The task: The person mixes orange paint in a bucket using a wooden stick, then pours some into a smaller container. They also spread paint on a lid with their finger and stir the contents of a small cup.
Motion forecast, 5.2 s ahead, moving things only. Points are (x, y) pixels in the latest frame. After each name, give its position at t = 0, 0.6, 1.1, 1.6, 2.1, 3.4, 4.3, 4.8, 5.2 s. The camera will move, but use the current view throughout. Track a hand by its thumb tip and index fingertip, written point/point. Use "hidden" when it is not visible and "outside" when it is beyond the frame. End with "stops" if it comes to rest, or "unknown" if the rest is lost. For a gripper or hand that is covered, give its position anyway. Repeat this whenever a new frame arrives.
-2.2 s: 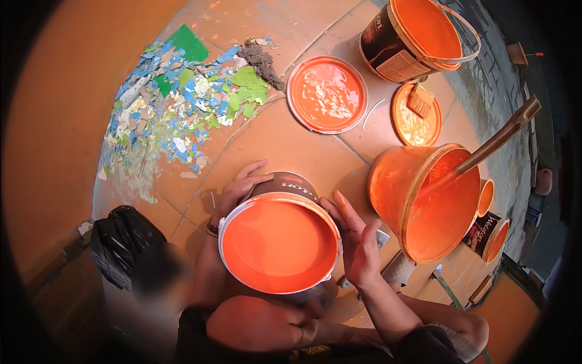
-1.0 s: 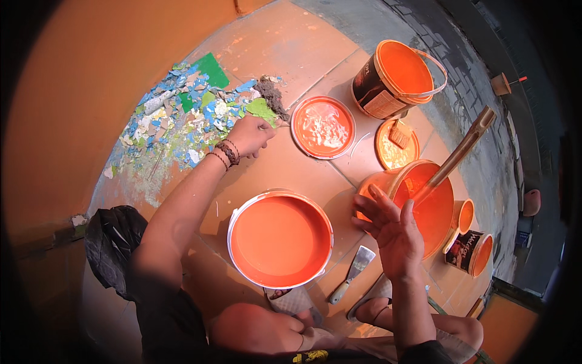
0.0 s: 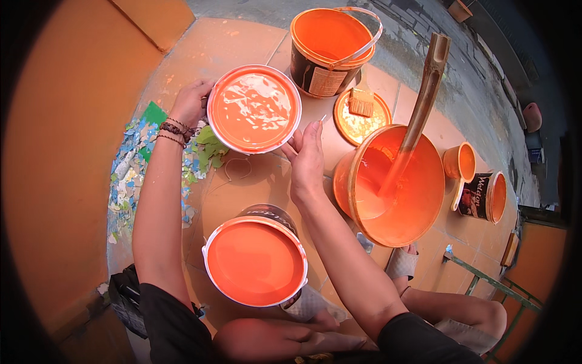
white-rimmed lid coated in orange paint: (255, 109) (353, 159) (441, 204) (437, 210) (422, 215) (473, 240) (476, 246) (474, 249) (456, 239)
left hand: (210, 81)/(219, 87) (270, 159)/(312, 135) (423, 254)/(411, 225) (416, 221)/(412, 204) (388, 163)/(400, 165) (475, 273)/(443, 260) (464, 312)/(441, 296) (470, 290)/(442, 282) (452, 259)/(422, 254)
right hand: (315, 123)/(314, 122) (475, 156)/(431, 136) (428, 240)/(425, 209) (411, 300)/(435, 235) (403, 305)/(426, 241) (459, 237)/(417, 194) (429, 215)/(380, 184) (426, 193)/(387, 158) (426, 191)/(382, 158)

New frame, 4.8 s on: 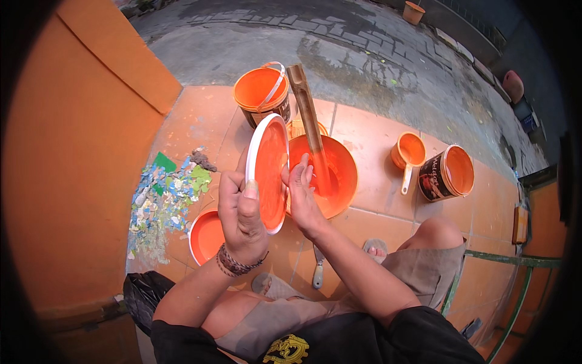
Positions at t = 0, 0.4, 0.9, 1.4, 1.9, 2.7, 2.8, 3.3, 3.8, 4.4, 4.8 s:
white-rimmed lid coated in orange paint: (269, 173) (264, 173) (254, 171) (251, 172) (259, 173) (266, 160) (265, 158) (244, 134) (228, 143) (216, 148) (215, 146)
left hand: (249, 186)/(250, 192) (236, 172)/(243, 182) (213, 170)/(227, 164) (206, 164)/(223, 153) (217, 152)/(233, 155) (231, 144)/(246, 153) (240, 144)/(252, 150) (244, 149)/(246, 147) (232, 160)/(232, 144) (223, 161)/(229, 156) (220, 160)/(230, 151)
right hand: (295, 168)/(290, 158) (290, 165)/(281, 158) (278, 164)/(276, 144) (266, 160)/(270, 159) (260, 166)/(275, 157) (294, 190)/(287, 175) (310, 196)/(301, 169) (333, 188)/(317, 183) (323, 186)/(313, 180) (332, 190)/(323, 182) (337, 188)/(330, 177)

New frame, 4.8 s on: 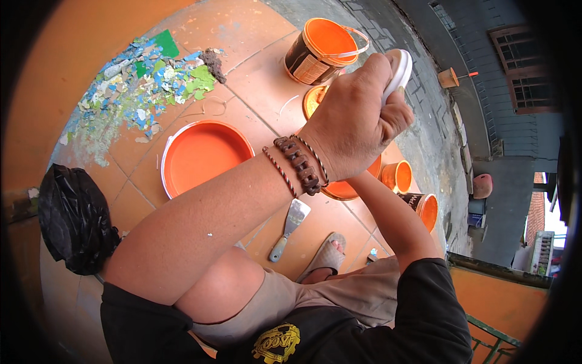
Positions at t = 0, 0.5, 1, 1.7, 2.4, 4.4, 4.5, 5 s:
white-rimmed lid coated in orange paint: (397, 73) (396, 72) (401, 74) (401, 78) (399, 76) (397, 78) (403, 78) (414, 78)
left hand: (416, 95)/(391, 87) (414, 95)/(384, 90) (416, 97)/(397, 84) (413, 96)/(388, 96) (403, 99)/(387, 85) (410, 96)/(390, 91) (415, 95)/(395, 89) (426, 96)/(401, 91)
right hand: (335, 171)/(330, 157) (345, 174)/(333, 156) (350, 172)/(344, 170) (344, 142)/(351, 146) (360, 147)/(364, 148) (348, 164)/(344, 165) (343, 168)/(335, 156) (347, 155)/(332, 140)

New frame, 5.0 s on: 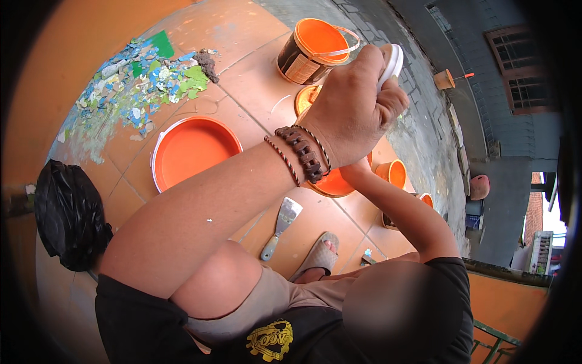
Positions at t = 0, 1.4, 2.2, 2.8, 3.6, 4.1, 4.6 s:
white-rimmed lid coated in orange paint: (391, 65) (350, 101) (376, 100) (395, 96) (397, 94) (376, 93) (370, 101)
left hand: (403, 81)/(379, 79) (338, 65)/(338, 75) (356, 96)/(341, 95) (379, 146)/(355, 124) (375, 94)/(363, 77) (329, 50)/(341, 50) (335, 46)/(342, 52)
right hand: (338, 154)/(322, 139) (362, 153)/(362, 144) (352, 149)/(319, 151) (377, 151)/(349, 120) (367, 129)/(332, 132) (379, 116)/(355, 118) (384, 108)/(366, 92)

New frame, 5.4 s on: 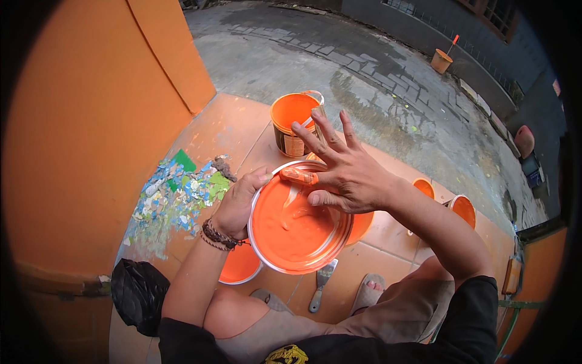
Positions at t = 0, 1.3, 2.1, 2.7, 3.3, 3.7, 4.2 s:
white-rimmed lid coated in orange paint: (299, 217) (307, 212) (305, 180) (290, 176) (277, 176) stops
left hand: (267, 173)/(290, 174) (290, 157)/(320, 160) (267, 152)/(288, 153) (251, 155)/(272, 150) (241, 158)/(258, 159) stops
right hand: (311, 205)/(303, 178) (308, 221)/(295, 201) (338, 218)/(330, 195) (344, 198)/(331, 186) (343, 213)/(337, 201) (355, 202)/(333, 195) (359, 207)/(345, 195)

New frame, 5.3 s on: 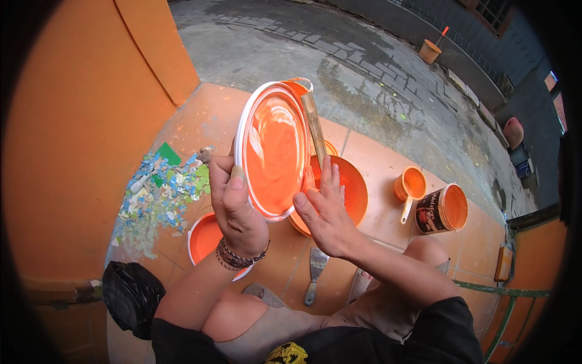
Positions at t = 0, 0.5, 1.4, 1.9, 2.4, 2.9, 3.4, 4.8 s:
white-rimmed lid coated in orange paint: (273, 151) (283, 147) (281, 152) (282, 159) (288, 174) (291, 197) (318, 189) (322, 177)
left hand: (233, 173)/(248, 162) (257, 196)/(264, 175) (247, 189)/(250, 186) (228, 167)/(247, 149) (227, 155)/(254, 149) (248, 151)/(273, 154) (301, 134)/(331, 137) (305, 123)/(329, 124)
right hand: (294, 203)/(301, 197) (296, 195)/(289, 202) (304, 159)/(293, 164) (306, 154)/(302, 146) (305, 164)/(296, 136) (302, 192)/(285, 157) (327, 184)/(309, 154) (328, 196)/(327, 179)

